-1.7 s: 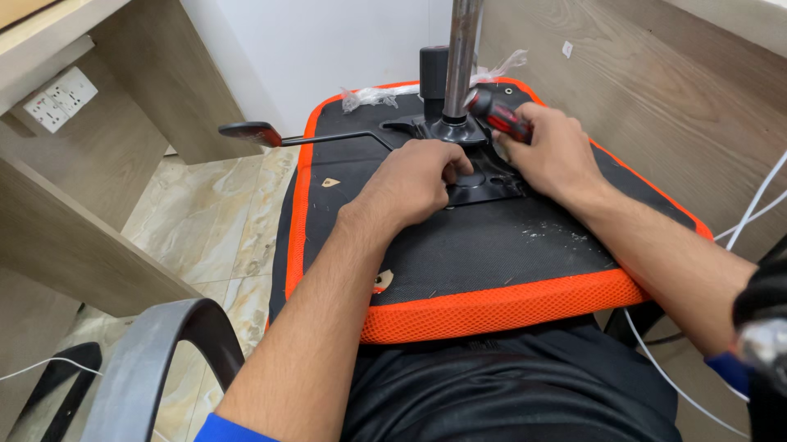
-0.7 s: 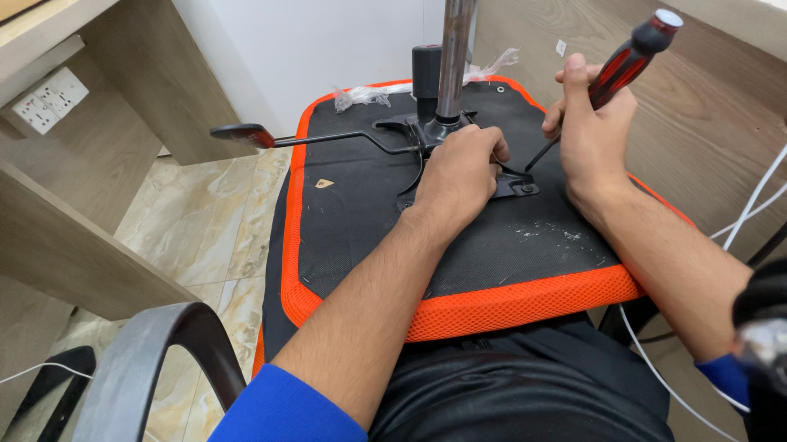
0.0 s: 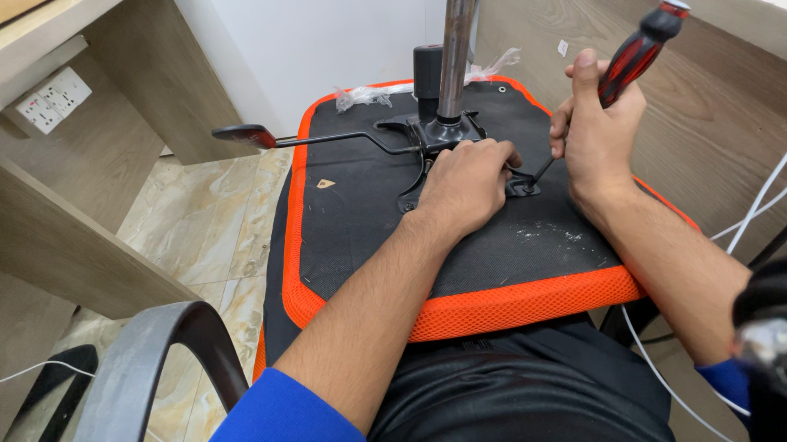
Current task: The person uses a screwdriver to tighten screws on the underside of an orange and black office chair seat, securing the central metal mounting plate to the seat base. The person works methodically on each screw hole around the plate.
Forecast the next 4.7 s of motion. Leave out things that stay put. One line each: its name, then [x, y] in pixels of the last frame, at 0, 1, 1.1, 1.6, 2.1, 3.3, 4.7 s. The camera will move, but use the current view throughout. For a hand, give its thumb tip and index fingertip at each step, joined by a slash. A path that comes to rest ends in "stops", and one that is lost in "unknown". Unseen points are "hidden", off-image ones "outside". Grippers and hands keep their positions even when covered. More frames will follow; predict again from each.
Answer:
red and black screwdriver: [609, 88] [561, 82] [559, 82] [554, 81] stops
left hand: [505, 170]/[511, 165] [527, 166]/[538, 154] [527, 166]/[537, 159] [522, 168]/[535, 168] [532, 165]/[533, 164] [535, 175]/[529, 171] [533, 180]/[531, 159]
right hand: [587, 52]/[574, 78] [540, 80]/[535, 69] [538, 79]/[535, 64] [533, 81]/[537, 85] [534, 89]/[560, 70] [539, 98]/[563, 80] [538, 96]/[554, 83]

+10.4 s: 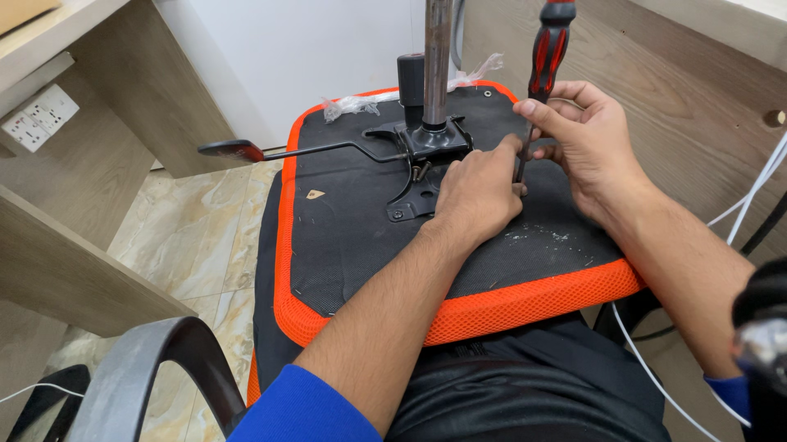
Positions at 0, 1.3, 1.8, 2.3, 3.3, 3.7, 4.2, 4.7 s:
right hand: [526, 106]/[541, 94] [530, 100]/[547, 92] [536, 98]/[535, 91] [526, 102]/[537, 96] [525, 105]/[524, 96] [527, 105]/[544, 91] [534, 100]/[527, 90] [529, 105]/[532, 94]

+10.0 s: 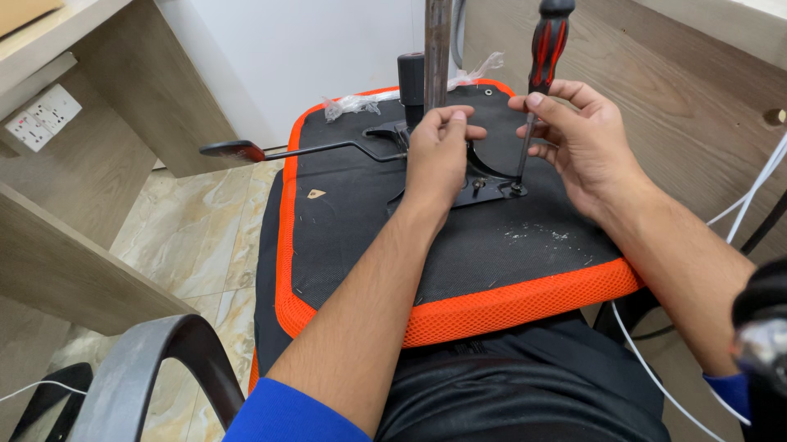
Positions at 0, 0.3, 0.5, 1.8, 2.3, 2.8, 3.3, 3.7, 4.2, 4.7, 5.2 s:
left hand: [457, 114]/[470, 110] [453, 107]/[464, 111] [486, 170]/[479, 153] [430, 145]/[434, 104] [450, 117]/[447, 83] [485, 178]/[483, 168] [472, 182]/[491, 163] [515, 170]/[516, 155] [515, 167]/[515, 144] [517, 166]/[519, 157] [525, 162]/[518, 152]
right hand: [532, 99]/[539, 91] [531, 97]/[538, 88] [536, 94]/[541, 84] [541, 93]/[552, 82] [550, 90]/[539, 85] [538, 94]/[548, 88] [536, 94]/[534, 88] [536, 93]/[532, 90] [532, 99]/[534, 87] stops

